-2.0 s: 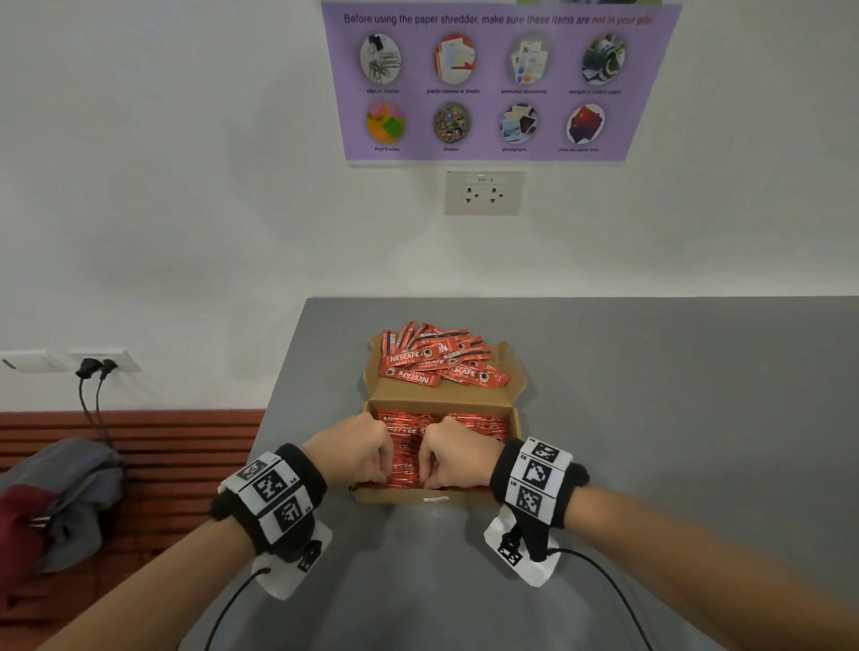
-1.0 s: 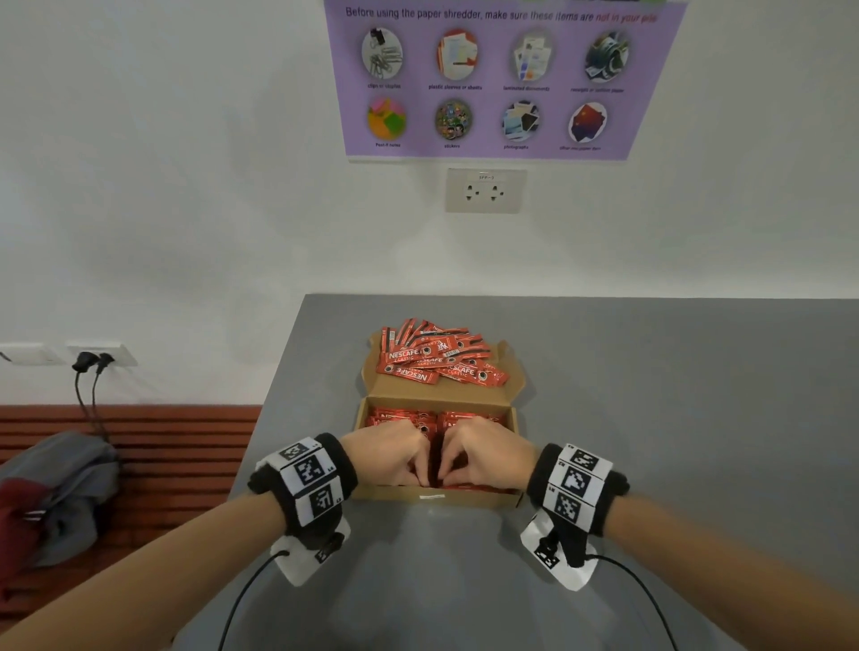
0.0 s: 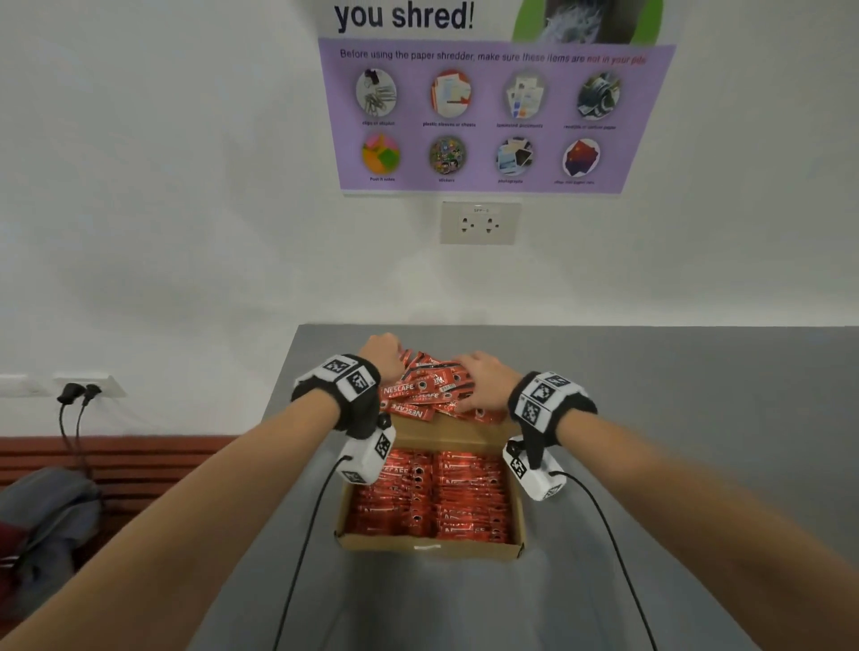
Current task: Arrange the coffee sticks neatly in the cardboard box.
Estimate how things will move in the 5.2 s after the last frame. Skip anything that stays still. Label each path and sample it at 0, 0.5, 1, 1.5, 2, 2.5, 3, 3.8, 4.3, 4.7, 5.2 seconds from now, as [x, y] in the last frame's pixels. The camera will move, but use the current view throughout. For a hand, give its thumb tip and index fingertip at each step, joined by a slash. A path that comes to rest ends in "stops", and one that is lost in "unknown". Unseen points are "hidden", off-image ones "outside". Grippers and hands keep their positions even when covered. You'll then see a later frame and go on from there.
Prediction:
bunch of red coffee sticks: [427, 384] [424, 384] [425, 385] [422, 387] [427, 373] [408, 368] [392, 381] [362, 413] [344, 412] [358, 430] [383, 475]
red coffee stick: hidden hidden hidden hidden hidden hidden hidden [453, 377] [422, 417] [447, 408] [412, 429]
left hand: [396, 359]/[395, 351] [420, 356]/[390, 356] [426, 361]/[412, 353] [420, 359]/[419, 369] [396, 318]/[399, 319] [401, 334]/[444, 356] [416, 356]/[416, 355] [386, 395]/[386, 391] [360, 383]/[359, 372] [376, 438]/[371, 445] [397, 485]/[401, 447]
right hand: [451, 409]/[452, 361] [434, 408]/[421, 361] [435, 399]/[431, 369] [435, 391]/[433, 371] [461, 386]/[465, 367] [418, 373]/[424, 365] [398, 412]/[406, 369] [432, 386]/[441, 370] [435, 407]/[430, 405] [454, 412]/[455, 409] [434, 434]/[438, 433]

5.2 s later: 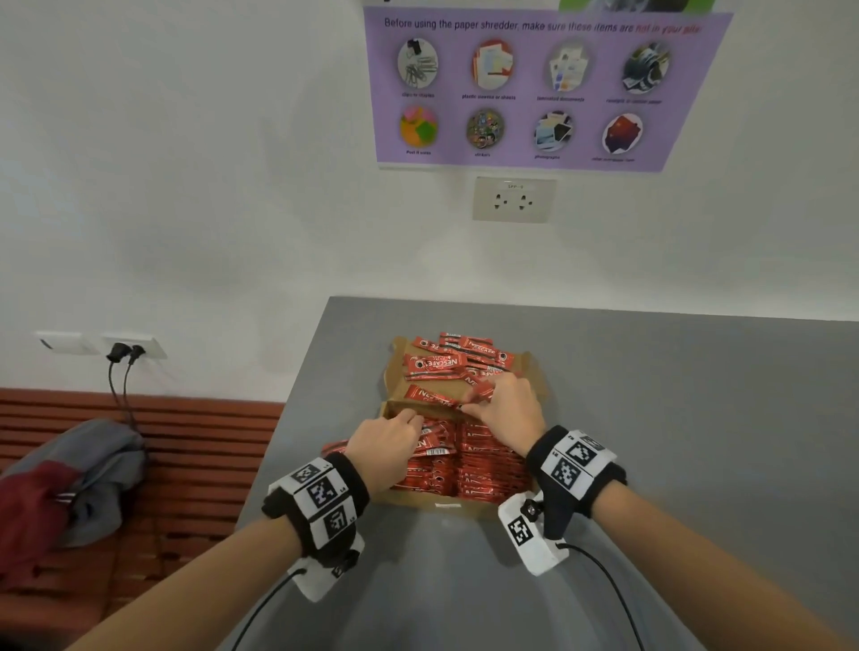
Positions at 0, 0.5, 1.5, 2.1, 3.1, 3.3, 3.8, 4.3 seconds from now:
bunch of red coffee sticks: [409, 438] [411, 444] [407, 437] [409, 361] [401, 387] [409, 426] [414, 437] [393, 382]
red coffee stick: hidden hidden hidden [446, 373] [461, 380] [430, 388] hidden hidden
left hand: [421, 449]/[426, 414] [425, 452]/[428, 421] [414, 433]/[418, 409] [430, 362]/[428, 358] [408, 387]/[410, 395] [410, 427]/[425, 417] [413, 432]/[423, 418] [385, 382]/[388, 385]
right hand: [459, 404]/[462, 403] [443, 408]/[447, 405] [435, 405]/[446, 401] [440, 395]/[448, 373] [466, 385]/[470, 384] [441, 391]/[446, 390] [429, 391]/[429, 394] [425, 403]/[433, 389]

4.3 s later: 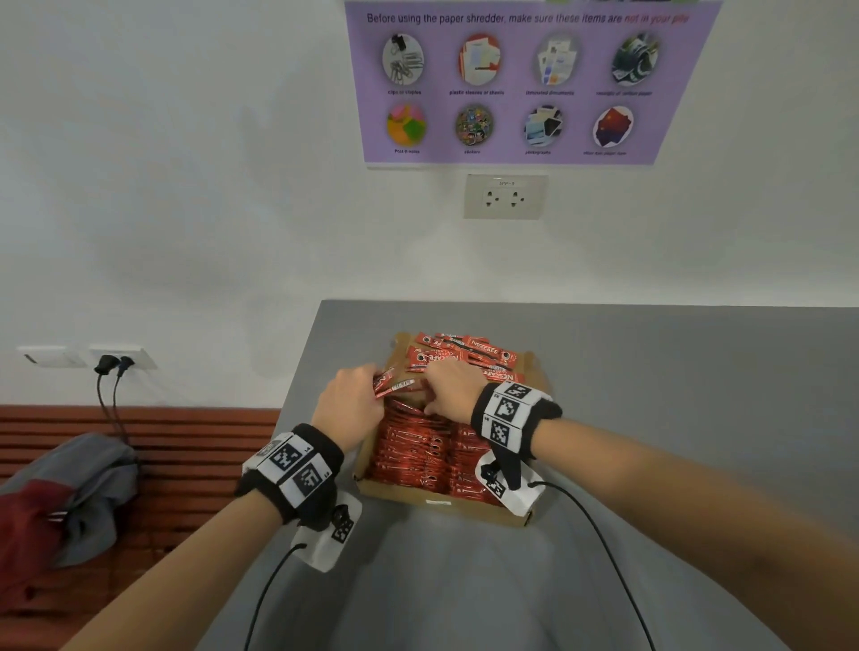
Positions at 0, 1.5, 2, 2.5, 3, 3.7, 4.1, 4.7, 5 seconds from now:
bunch of red coffee sticks: [389, 387] [394, 390] [393, 391] [400, 396] [396, 396] [387, 381] [399, 368] [398, 412] [401, 446]
red coffee stick: hidden hidden hidden hidden hidden hidden [438, 389] [446, 418] [435, 458]
left hand: [381, 387]/[384, 390] [406, 411]/[396, 388] [407, 420]/[398, 388] [413, 442]/[401, 388] [418, 435]/[405, 381] [405, 386]/[399, 383] [435, 369]/[425, 360] [425, 448]/[420, 411] [413, 496]/[410, 441]
right hand: [423, 407]/[431, 393] [424, 420]/[437, 391] [423, 423]/[430, 391] [427, 451]/[426, 389] [421, 450]/[429, 391] [444, 413]/[430, 363] [439, 379]/[432, 336] [454, 427]/[457, 420] [443, 463]/[447, 457]

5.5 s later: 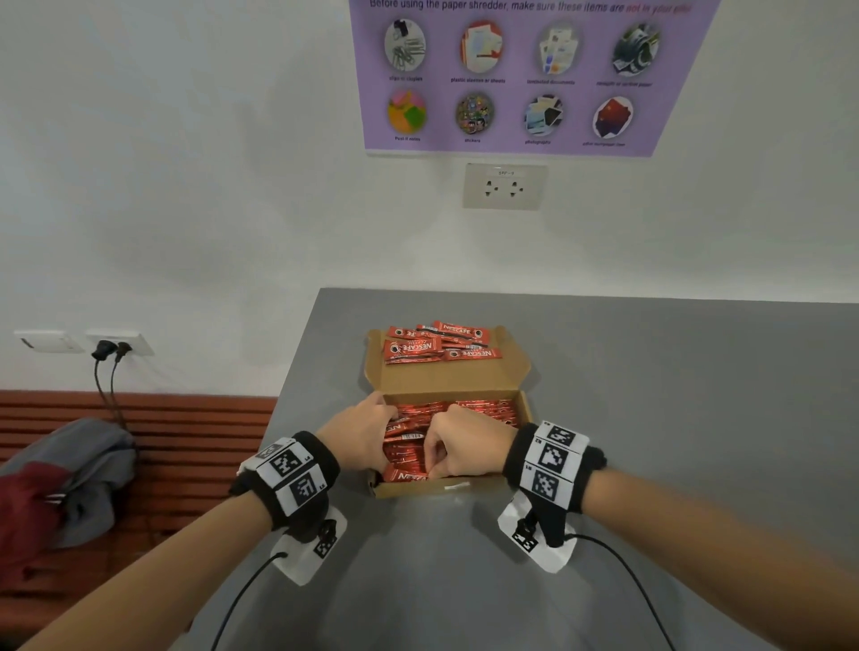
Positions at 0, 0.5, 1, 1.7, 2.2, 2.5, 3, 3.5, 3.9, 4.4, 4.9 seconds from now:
bunch of red coffee sticks: [401, 430] [397, 430] [399, 429] [398, 424] [394, 367] [398, 371] [388, 372] [409, 427] [408, 463] stops
red coffee stick: hidden hidden hidden hidden hidden hidden [424, 391] [457, 381] [424, 399] [413, 411] [412, 428]
left hand: [407, 469]/[407, 420] [411, 479]/[413, 438] [413, 476]/[411, 423] [408, 462]/[404, 416] [430, 381]/[425, 368] [426, 371]/[418, 381] [416, 365]/[413, 379] [416, 428]/[413, 428] [413, 461]/[421, 423] [417, 467]/[422, 427] [412, 465]/[417, 436]
right hand: [432, 472]/[432, 475] [429, 470]/[427, 476] [441, 479]/[434, 477] [423, 477]/[430, 473] [444, 343]/[430, 317] [424, 347]/[425, 330] [425, 400]/[424, 401] [464, 391]/[462, 388] [434, 410]/[432, 404] [425, 417]/[423, 416] [430, 426]/[426, 422]

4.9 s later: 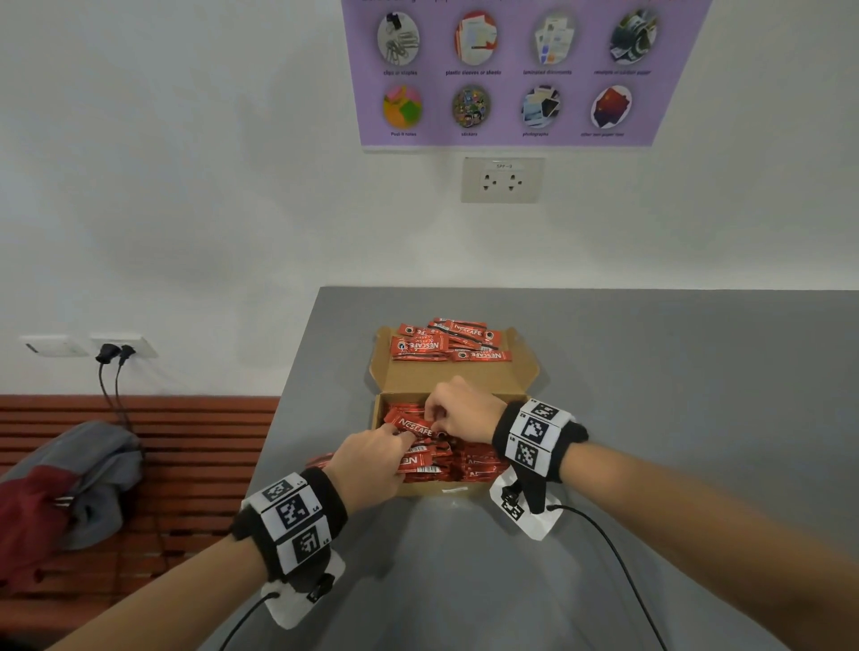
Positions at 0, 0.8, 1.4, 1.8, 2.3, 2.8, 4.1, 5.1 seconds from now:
bunch of red coffee sticks: [405, 460] [407, 461] [409, 455] [408, 399] [404, 386] [436, 401] [469, 442] [473, 449]
red coffee stick: hidden hidden hidden hidden [445, 388] [469, 399] [476, 475] hidden
left hand: [415, 462]/[419, 433] [421, 461]/[423, 425] [420, 464]/[421, 427] [448, 401]/[452, 409] [445, 380]/[442, 376] [481, 392]/[471, 393] [475, 473]/[476, 446] [470, 473]/[466, 466]
right hand: [432, 423]/[429, 419] [439, 428]/[430, 429] [441, 426]/[441, 427] [436, 361]/[424, 343] [446, 368]/[448, 337] [473, 405]/[477, 400] [499, 481]/[495, 480] [511, 486]/[508, 486]

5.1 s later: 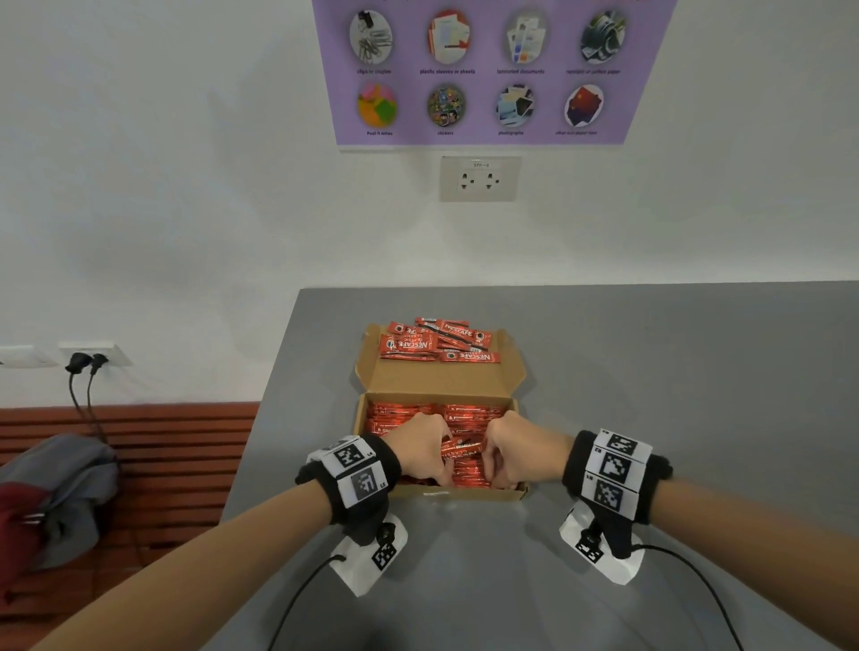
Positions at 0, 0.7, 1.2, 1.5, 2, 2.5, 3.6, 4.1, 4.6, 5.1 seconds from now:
bunch of red coffee sticks: [456, 448] [413, 376] [389, 357] [378, 366] [376, 384] [402, 437] [385, 412] [387, 398] [376, 372] [379, 388]
red coffee stick: hidden hidden [413, 383] [428, 382] [462, 382] [411, 380] hidden hidden hidden hidden
left hand: [453, 472]/[449, 466] [430, 390]/[417, 395] [411, 331]/[420, 341] [402, 352]/[408, 366] [391, 391]/[386, 399] [402, 433]/[406, 403] [389, 407]/[394, 393] [382, 396]/[381, 393] [386, 383]/[384, 365] [385, 389]/[383, 386]
right hand: [494, 483]/[492, 483] [488, 433]/[482, 414] [399, 390]/[403, 387] [431, 389]/[425, 382] [480, 385]/[458, 375] [425, 388]/[427, 384] [411, 391]/[409, 390] [418, 403]/[419, 397] [412, 374]/[410, 372] [408, 391]/[412, 387]

